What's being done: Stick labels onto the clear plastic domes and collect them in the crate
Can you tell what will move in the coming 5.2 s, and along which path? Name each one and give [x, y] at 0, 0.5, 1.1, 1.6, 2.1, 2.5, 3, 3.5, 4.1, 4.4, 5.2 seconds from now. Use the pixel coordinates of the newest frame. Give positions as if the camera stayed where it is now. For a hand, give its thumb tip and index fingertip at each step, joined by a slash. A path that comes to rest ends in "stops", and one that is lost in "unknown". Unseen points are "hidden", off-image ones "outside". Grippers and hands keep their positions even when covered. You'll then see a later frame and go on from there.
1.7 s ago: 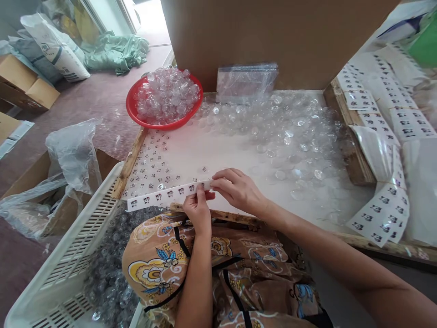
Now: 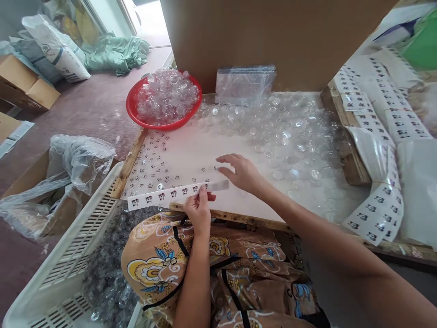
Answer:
white strip of printed labels: [178, 193] [176, 193] [187, 190] [187, 192] [188, 192] [188, 192] [190, 192] [189, 191] [191, 189] [193, 188] [195, 188]
clear plastic dome: hidden hidden [230, 163] [224, 163] [213, 172] stops
left hand: [203, 186]/[210, 193] [197, 188]/[204, 194] [198, 188]/[205, 193] [199, 188]/[205, 192] [200, 188]/[207, 194] [200, 189]/[208, 196] [200, 188]/[207, 195] [200, 188]/[207, 193] [195, 187]/[200, 190] stops
right hand: [219, 169]/[214, 164] [212, 185]/[210, 190] [231, 162]/[233, 163] [223, 165]/[219, 160] [205, 145]/[205, 131] [200, 153]/[199, 140] [230, 153]/[220, 144] [214, 151]/[208, 148] [209, 185]/[207, 186] [214, 171]/[217, 172] [232, 156]/[233, 152]

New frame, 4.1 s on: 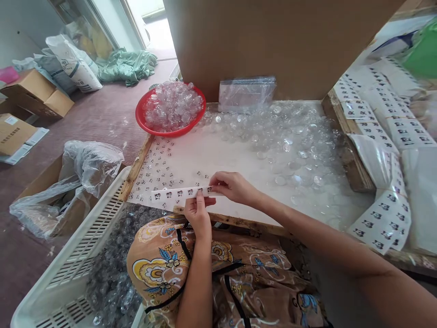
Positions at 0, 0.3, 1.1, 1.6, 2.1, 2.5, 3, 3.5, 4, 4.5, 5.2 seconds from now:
left hand: [199, 190]/[204, 194] [199, 191]/[204, 195] [201, 191]/[206, 195] [197, 192]/[203, 195] [197, 192]/[202, 198] [198, 191]/[204, 199] [198, 194]/[204, 202] [199, 193]/[205, 199] [201, 194]/[207, 202] [201, 195]/[208, 204] [197, 191]/[204, 198]
right hand: [212, 189]/[210, 190] [217, 175]/[221, 177] [235, 162]/[236, 158] [207, 189]/[203, 189] [218, 160]/[221, 160] [222, 160]/[224, 161] [207, 165]/[205, 166] [187, 142]/[190, 130] [219, 160]/[218, 162] [219, 163]/[215, 157] [202, 177]/[198, 171]

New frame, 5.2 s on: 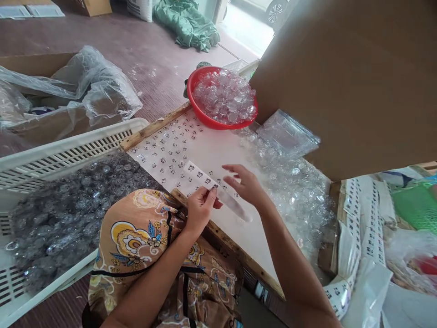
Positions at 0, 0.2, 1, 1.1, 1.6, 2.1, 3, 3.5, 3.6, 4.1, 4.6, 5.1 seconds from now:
white strip of printed labels: [218, 190] [216, 195] [224, 199] [224, 198] [223, 197] [226, 200] [229, 203] [227, 212] [226, 211] [226, 210] stops
right hand: [222, 177]/[220, 169] [220, 193]/[218, 192] [237, 166]/[240, 169] [236, 165]/[239, 168] [231, 165]/[232, 158] [221, 192]/[216, 194] [243, 175]/[243, 173] [215, 184]/[214, 180] [212, 186]/[211, 185] [217, 184]/[213, 183] [260, 174]/[261, 176] [256, 186]/[258, 188]

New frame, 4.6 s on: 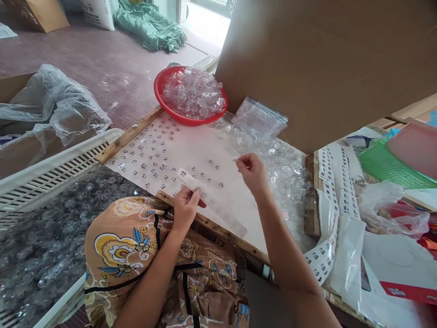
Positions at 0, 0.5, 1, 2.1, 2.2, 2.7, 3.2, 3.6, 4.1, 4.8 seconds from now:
white strip of printed labels: [210, 201] [208, 200] [210, 202] [213, 206] [213, 213] [213, 212] [213, 213] [208, 227] [160, 247] [142, 202]
clear plastic dome: hidden [237, 178] [215, 166] [213, 170] [213, 170] [213, 170] [213, 170] hidden hidden hidden
clear plastic dome: hidden hidden hidden hidden hidden [236, 199] [230, 183] hidden hidden hidden
left hand: [200, 189]/[200, 196] [201, 188]/[200, 196] [201, 189]/[200, 197] [205, 193]/[203, 198] [203, 194]/[201, 200] [203, 194]/[202, 200] [203, 194]/[202, 201] [192, 195]/[190, 200] [175, 192]/[181, 205] [191, 193]/[185, 187]
right hand: [235, 163]/[237, 164] [237, 174]/[240, 176] [216, 168]/[213, 163] [234, 172]/[237, 175] [241, 183]/[245, 187] [237, 198]/[239, 200] [223, 181]/[225, 173] [175, 175]/[185, 156] [184, 150]/[175, 152] [193, 181]/[193, 181]

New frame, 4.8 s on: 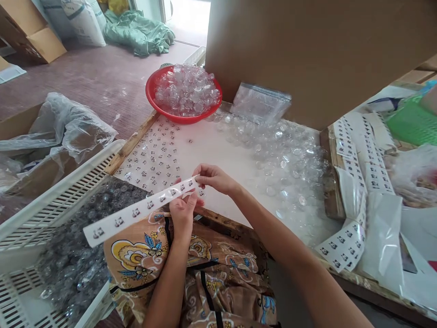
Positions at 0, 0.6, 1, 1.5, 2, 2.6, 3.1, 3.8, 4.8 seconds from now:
white strip of printed labels: [149, 206] [155, 208] [158, 206] [158, 204] [168, 203] [173, 198] stops
clear plastic dome: hidden [240, 200] [240, 200] [223, 194] [220, 193] [215, 193] hidden hidden hidden
left hand: [195, 192]/[189, 186] [192, 190]/[192, 188] [197, 192]/[196, 189] [197, 192]/[196, 190] [213, 199]/[211, 196] [209, 196]/[212, 197] [208, 196]/[211, 197] [207, 195]/[210, 208] [207, 195]/[210, 206]
right hand: [195, 180]/[196, 179] [250, 181]/[254, 184] [243, 198]/[246, 200] [226, 192]/[224, 185] [219, 198]/[216, 193] [263, 192]/[258, 188] [256, 191]/[259, 192] [233, 195]/[234, 196] [228, 189]/[226, 185]

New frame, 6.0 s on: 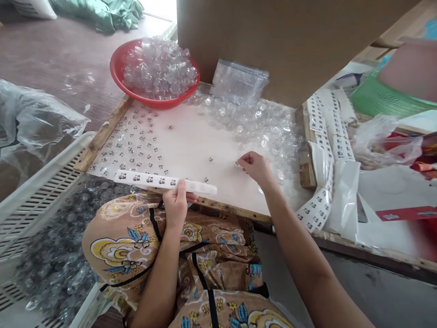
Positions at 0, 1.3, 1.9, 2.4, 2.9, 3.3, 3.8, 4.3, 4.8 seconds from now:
white strip of printed labels: [165, 182] [168, 183] [168, 180] [180, 184] stops
clear plastic dome: hidden hidden hidden hidden [228, 173] [221, 171] [204, 173] stops
right hand: [240, 161]/[242, 162] [223, 168]/[225, 166] [194, 183]/[192, 176] [199, 186]/[195, 189] [229, 171]/[232, 174] [221, 171]/[220, 172] [247, 169]/[247, 165] [230, 166]/[229, 165] [237, 170]/[238, 168]

